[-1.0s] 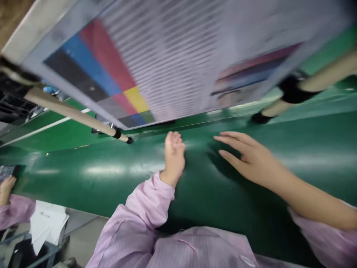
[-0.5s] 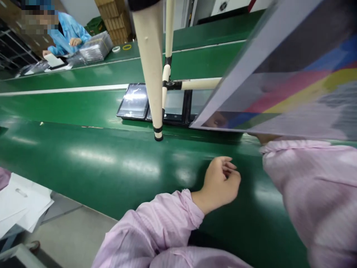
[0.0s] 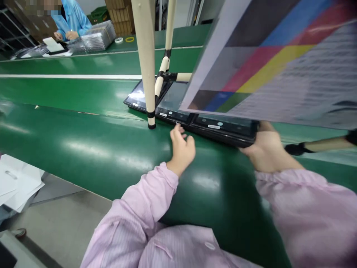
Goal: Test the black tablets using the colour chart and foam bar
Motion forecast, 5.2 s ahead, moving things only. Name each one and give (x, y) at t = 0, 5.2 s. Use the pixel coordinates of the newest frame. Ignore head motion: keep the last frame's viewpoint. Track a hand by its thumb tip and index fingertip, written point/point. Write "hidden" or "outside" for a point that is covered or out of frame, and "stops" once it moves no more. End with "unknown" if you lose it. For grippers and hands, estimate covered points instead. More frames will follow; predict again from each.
black tablet: (138, 95) (160, 171)
black tablet: (174, 101) (225, 192)
black tablet: (224, 127) (306, 217)
black tray: (181, 119) (228, 199)
left hand: (190, 137)/(182, 123) (223, 255)/(228, 244)
right hand: (259, 112)/(232, 113) outside

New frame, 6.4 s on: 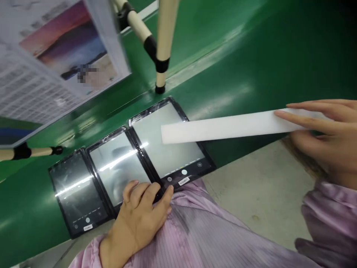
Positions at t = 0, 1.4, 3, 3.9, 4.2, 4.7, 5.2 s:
black tablet: (78, 192) (78, 192) (72, 204) outside outside outside outside
white foam bar: (243, 124) (218, 101) (231, 112) stops
left hand: (166, 200)/(172, 189) (148, 218)/(147, 198) (43, 233)/(56, 212) outside (92, 258)/outside (98, 251)/outside outside/(4, 258)
right hand: (288, 123)/(277, 115) (223, 140)/(237, 117) (206, 147)/(202, 131) unknown

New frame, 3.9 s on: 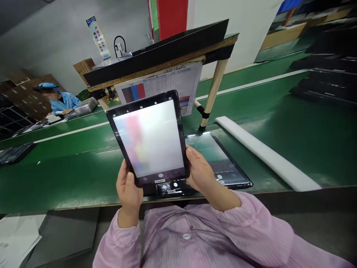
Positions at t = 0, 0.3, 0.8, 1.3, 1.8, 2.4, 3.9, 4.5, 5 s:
black tablet: (150, 139) (154, 141) (156, 143) (152, 150) (153, 159) (132, 174) (124, 179) stops
black tablet: (176, 187) (176, 187) (176, 187) (176, 187) (176, 187) (176, 187) (178, 161) (155, 132) (157, 135)
left hand: (130, 172)/(124, 159) (162, 177)/(127, 157) (165, 176)/(128, 157) (131, 167)/(127, 156) (131, 174)/(128, 163) (117, 176)/(116, 170) (165, 193)/(170, 193) (161, 173)/(127, 157) (164, 172)/(128, 159)
right hand: (185, 147)/(172, 145) (188, 149)/(175, 151) (187, 149)/(174, 151) (186, 153)/(171, 144) (171, 143)/(169, 114) (176, 136)/(174, 140) (182, 149)/(183, 141) (190, 128)/(166, 134) (192, 127)/(167, 137)

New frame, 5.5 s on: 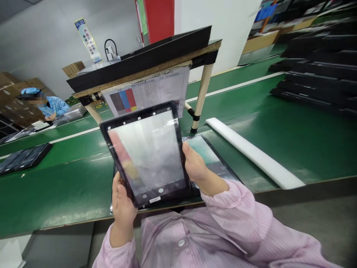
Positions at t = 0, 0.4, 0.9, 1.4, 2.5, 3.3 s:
black tablet: (148, 156) (155, 168) (161, 173) (166, 173) hidden (165, 170)
black tablet: (211, 158) (211, 158) (211, 158) hidden (159, 152) (147, 145)
left hand: (121, 184)/(118, 169) (126, 180)/(124, 166) (142, 170)/(139, 165) (146, 167)/(144, 164) (145, 181)/(128, 167) (157, 181)/(120, 168)

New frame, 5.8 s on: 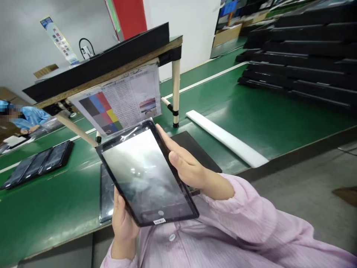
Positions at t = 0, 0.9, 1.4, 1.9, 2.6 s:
black tablet: (147, 175) (193, 154) (183, 154) stops
left hand: (119, 192)/(117, 180) (181, 161)/(169, 152) (154, 179)/(156, 169) (132, 176)/(131, 168) (114, 190)/(118, 183)
right hand: (166, 152)/(155, 125) (204, 123)/(195, 123) (186, 154)/(179, 154) (186, 157)/(178, 155) (161, 166)/(158, 166)

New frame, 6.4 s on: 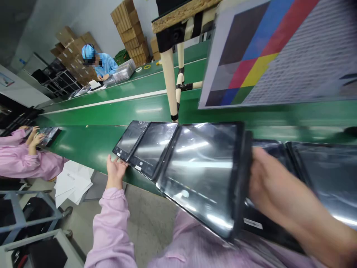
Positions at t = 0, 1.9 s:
left hand: (111, 156)/(121, 153) (174, 209)/(178, 187)

